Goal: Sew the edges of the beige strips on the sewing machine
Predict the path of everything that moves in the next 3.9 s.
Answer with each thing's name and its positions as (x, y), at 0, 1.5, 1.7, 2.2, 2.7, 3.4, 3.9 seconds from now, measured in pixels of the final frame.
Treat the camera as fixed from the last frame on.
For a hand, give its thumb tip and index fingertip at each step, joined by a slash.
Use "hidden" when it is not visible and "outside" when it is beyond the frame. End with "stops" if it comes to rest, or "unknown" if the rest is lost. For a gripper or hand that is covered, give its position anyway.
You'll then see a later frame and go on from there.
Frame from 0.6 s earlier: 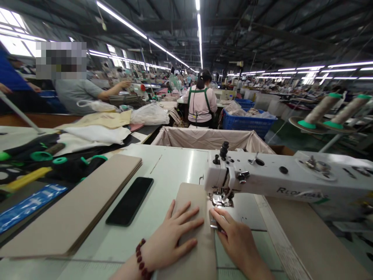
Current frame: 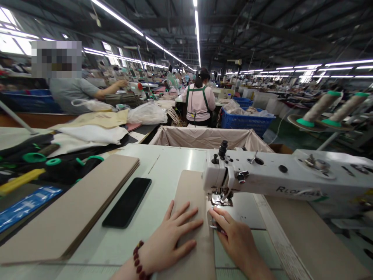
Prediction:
beige strip: (190, 214) (192, 175) (192, 173) (193, 172) (192, 176) (163, 272) (164, 274)
small purple thread snips: hidden (221, 230) (221, 231) (221, 230) (223, 230) outside outside
left hand: (193, 242)/(204, 222) (199, 222)/(204, 202) (199, 219)/(204, 199) (198, 218)/(204, 200) (196, 209)/(198, 192) (168, 266)/(188, 250) outside
right hand: (226, 230)/(211, 211) (226, 231)/(211, 212) (226, 230)/(211, 212) (227, 231)/(211, 213) (225, 231)/(212, 212) outside/(249, 267) outside

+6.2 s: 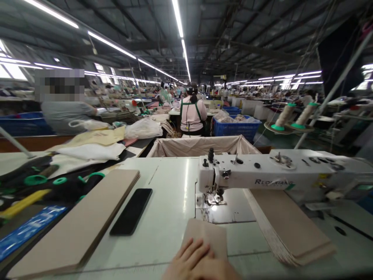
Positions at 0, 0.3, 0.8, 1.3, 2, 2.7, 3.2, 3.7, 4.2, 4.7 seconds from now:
beige strip: (204, 253) (186, 254) (191, 243) (192, 242) (189, 230) (189, 213) (189, 196) (189, 187) (189, 180) (190, 179)
left hand: (207, 278)/(216, 254) (187, 254)/(195, 230) (195, 230)/(202, 212) (195, 227)/(202, 209) (195, 226)/(201, 214) (195, 230)/(202, 217) (196, 249)/(203, 226) (197, 229)/(202, 211) (197, 215)/(200, 199) (197, 215)/(201, 199)

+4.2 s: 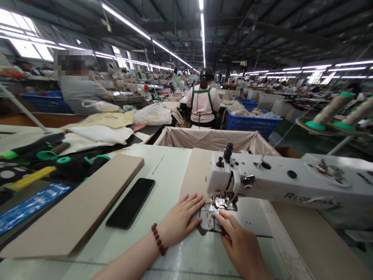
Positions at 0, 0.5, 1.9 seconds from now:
beige strip: (196, 176) (197, 175) (158, 269)
small purple thread snips: (226, 235) (226, 235) (259, 270)
left hand: (201, 220)/(207, 201) (201, 220)/(208, 201) (163, 260)/(183, 242)
right hand: (231, 235)/(216, 215) (231, 235)/(216, 215) (253, 268)/(243, 252)

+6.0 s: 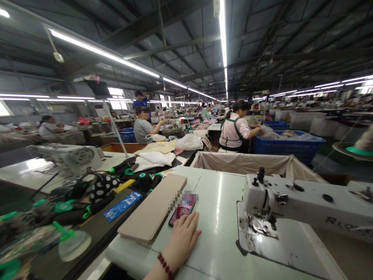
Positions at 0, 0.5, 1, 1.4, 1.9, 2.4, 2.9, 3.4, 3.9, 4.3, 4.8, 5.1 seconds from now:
beige strip: (344, 255) (277, 265) (224, 272) (233, 258) (236, 255) (237, 254) (236, 247) (235, 235) (233, 223) (233, 211) (233, 201) (233, 196)
left hand: (199, 231)/(200, 219) (209, 239)/(208, 246) outside/(247, 265) (243, 259)/(248, 234) (248, 253)/(252, 231) (246, 248)/(252, 229) (239, 237)/(246, 226) (239, 238)/(246, 228) (239, 238)/(246, 228) (239, 238)/(246, 228) (239, 237)/(246, 226) (241, 236)/(244, 220)

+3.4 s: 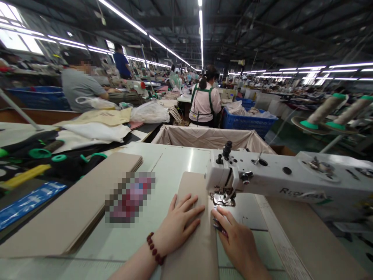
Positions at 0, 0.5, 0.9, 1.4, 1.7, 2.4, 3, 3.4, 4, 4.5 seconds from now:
beige strip: (192, 218) (192, 205) (194, 192) (194, 181) (195, 175) (195, 174) (197, 172) (188, 206) (170, 272) (169, 269)
small purple thread snips: (220, 229) (220, 228) (221, 228) (221, 229) (222, 230) (223, 231) (223, 231) (225, 233) outside outside
left hand: (197, 220)/(206, 208) (197, 220)/(206, 208) (197, 219)/(205, 208) (197, 218)/(205, 206) (199, 216)/(204, 200) (200, 216)/(204, 197) (200, 216)/(202, 197) (195, 204)/(194, 198) outside/(198, 262) outside
right hand: (226, 229)/(213, 211) (228, 230)/(213, 211) (228, 230)/(213, 212) (227, 230)/(213, 211) (227, 229)/(213, 211) (226, 229)/(213, 212) (226, 229)/(214, 212) (228, 230)/(215, 213) outside outside

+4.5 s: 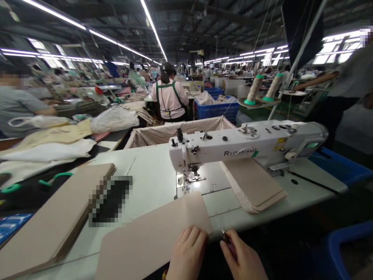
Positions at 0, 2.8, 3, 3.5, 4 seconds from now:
beige strip: (154, 240) (55, 217) stops
beige strip: (252, 179) (186, 220) (175, 227) (173, 218) (169, 220)
left hand: (205, 239)/(209, 240) (187, 237)/(194, 217) (172, 238)/(177, 216) (171, 206)/(176, 193) (167, 219)/(174, 199)

